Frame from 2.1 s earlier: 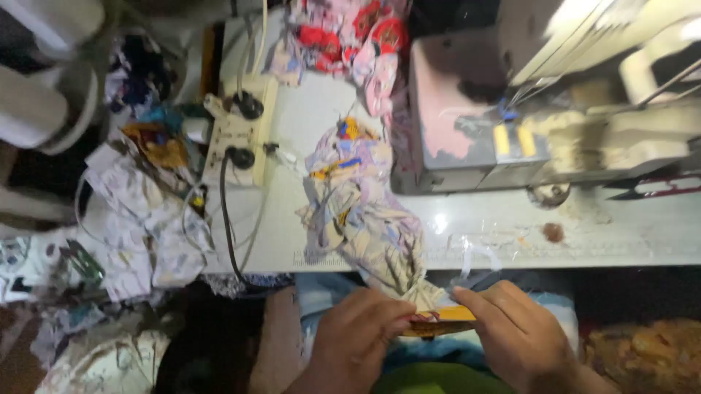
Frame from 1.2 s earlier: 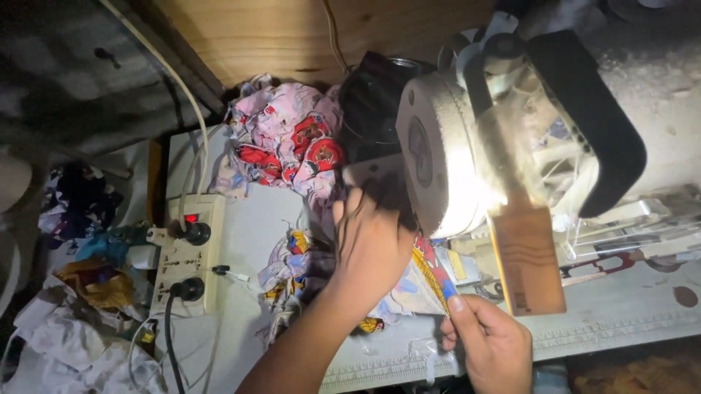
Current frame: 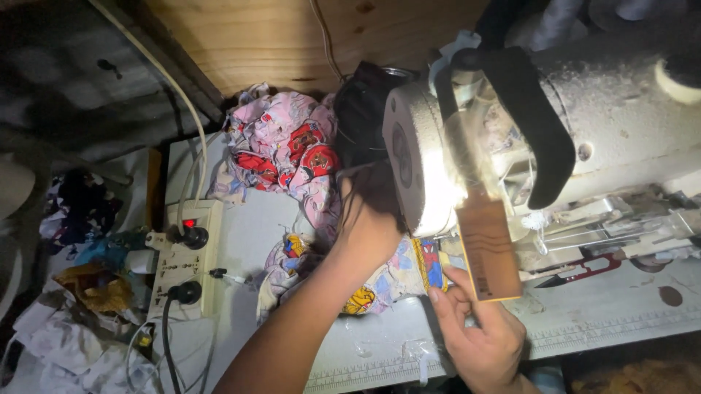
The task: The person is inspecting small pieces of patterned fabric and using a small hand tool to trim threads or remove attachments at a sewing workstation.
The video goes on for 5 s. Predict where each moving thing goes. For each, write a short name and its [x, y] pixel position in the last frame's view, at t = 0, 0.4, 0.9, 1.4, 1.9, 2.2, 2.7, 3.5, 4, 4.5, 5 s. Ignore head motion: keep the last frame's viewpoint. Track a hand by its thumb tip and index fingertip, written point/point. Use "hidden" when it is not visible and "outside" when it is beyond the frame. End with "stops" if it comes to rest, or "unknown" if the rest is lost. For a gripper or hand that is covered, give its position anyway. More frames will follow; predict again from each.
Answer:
small pale patterned garment with yellow Spider-Man print: [396, 279] [393, 275] [383, 272] [370, 271] [363, 275] [362, 280] [392, 290] [422, 296] [418, 296] [372, 277] [395, 282]
left hand: [400, 203]/[410, 181] [393, 205]/[401, 188] [383, 199]/[392, 174] [400, 224]/[408, 210] [393, 223]/[372, 230] [399, 238]/[403, 231] [432, 282]/[424, 287] [434, 292]/[433, 279] [417, 277]/[406, 260] [390, 234]/[384, 243] [411, 258]/[412, 263]
right hand: [438, 291]/[450, 269] [431, 302]/[436, 282] [432, 305]/[435, 268] [455, 279]/[435, 279] [439, 267]/[470, 314] [437, 264]/[436, 275] [419, 304]/[431, 315] [437, 326]/[428, 321] [436, 342]/[438, 353] [430, 302]/[424, 290] [434, 307]/[427, 299]

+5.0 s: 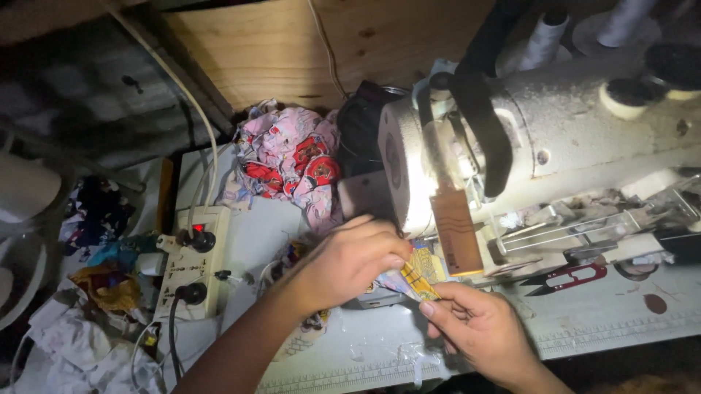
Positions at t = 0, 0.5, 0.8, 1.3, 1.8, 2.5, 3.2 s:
small pale patterned garment with yellow Spider-Man print: [389, 282] [382, 280] [402, 281] [413, 305] [416, 304] [404, 296] [407, 300]
left hand: [402, 256]/[403, 262] [397, 258]/[396, 251] [413, 272]/[398, 272] [416, 284]/[417, 281] [420, 286]/[418, 286] [414, 271]/[396, 272] [403, 276]/[399, 276]
right hand: [426, 309]/[420, 302] [425, 297]/[420, 301] [422, 300]/[415, 293] [428, 341]/[422, 337] [427, 328]/[422, 328] [421, 326]/[418, 315] [423, 334]/[422, 319]

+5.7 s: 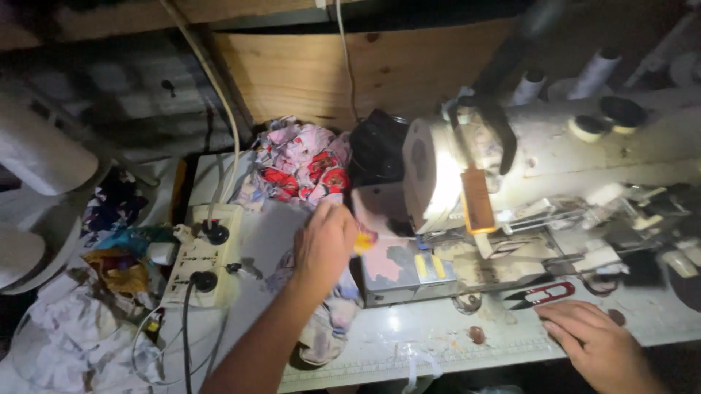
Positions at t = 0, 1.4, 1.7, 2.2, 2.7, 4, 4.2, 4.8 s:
small pale patterned garment with yellow Spider-Man print: [334, 306] [356, 308] [356, 310] [349, 326] [378, 318] [388, 329] [401, 327] [405, 331]
red-handled thread snips: [541, 295] [433, 299] [429, 308] [412, 333] [407, 316] [447, 341] [446, 324] [458, 328]
left hand: [350, 216]/[346, 223] [359, 298]/[354, 307] [359, 313]/[353, 320] [391, 321]/[392, 313] [376, 315]/[378, 313] [384, 336]/[385, 334] [392, 320]/[394, 316] [407, 295]/[412, 297]
right hand: [551, 329]/[543, 306] [419, 301]/[398, 285] [398, 304]/[395, 293] [389, 338]/[399, 320] [397, 328]/[406, 305] [425, 334]/[430, 315] [421, 323]/[418, 331] [426, 325]/[418, 328]

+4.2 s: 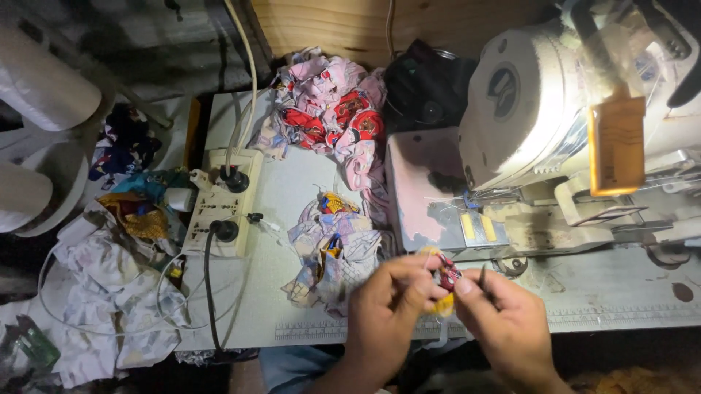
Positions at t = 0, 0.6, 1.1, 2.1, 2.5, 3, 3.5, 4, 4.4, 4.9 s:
small pale patterned garment with yellow Spider-Man print: [433, 287] [436, 290] [448, 276] [404, 285] [404, 285] outside outside outside outside [394, 377]
red-handled thread snips: [484, 287] [497, 292] [479, 290] [552, 296] [611, 286] stops
left hand: [430, 283]/[431, 278] [446, 255]/[450, 258] [439, 252]/[444, 256] [432, 338]/[421, 347] [334, 307]/[317, 303] [335, 311]/[346, 307] [335, 393]/outside [416, 382]/[421, 371] outside [298, 377]/[290, 379]
right hand: [457, 285]/[452, 292] [463, 287]/[451, 289] [470, 293]/[489, 274] [527, 290]/[548, 275] [546, 300]/[560, 282] outside/[426, 381] [488, 375]/[489, 357] outside outside [461, 368]/[456, 353]

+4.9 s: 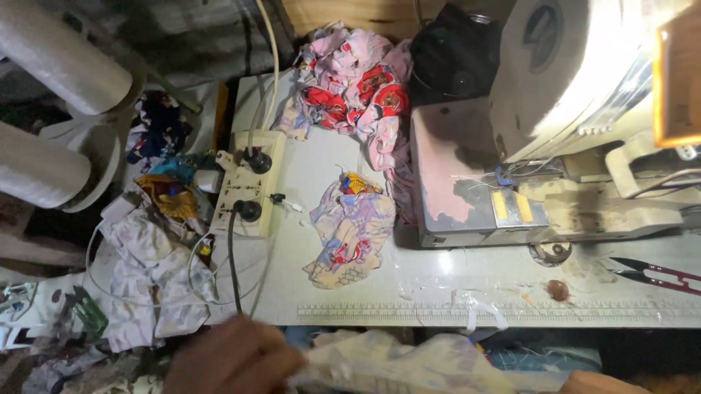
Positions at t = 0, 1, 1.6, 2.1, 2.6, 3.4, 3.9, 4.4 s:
small pale patterned garment with yellow Spider-Man print: [411, 364] [383, 291] [358, 280] [369, 282] [374, 289] [423, 300] [461, 256] [452, 249]
left hand: [307, 357]/[300, 359] [391, 268]/[378, 292] [429, 326]/[436, 301] [410, 381]/[417, 307] [385, 343]/[414, 325] [422, 272]/[411, 287] [475, 175]/[452, 181] [477, 147]/[494, 130]
right hand: [488, 361]/[483, 345] [468, 291]/[465, 304] [471, 327]/[450, 297] [484, 335]/[462, 337] [450, 346]/[446, 321] [486, 313]/[474, 308] [506, 243]/[472, 249] [499, 256]/[479, 275]

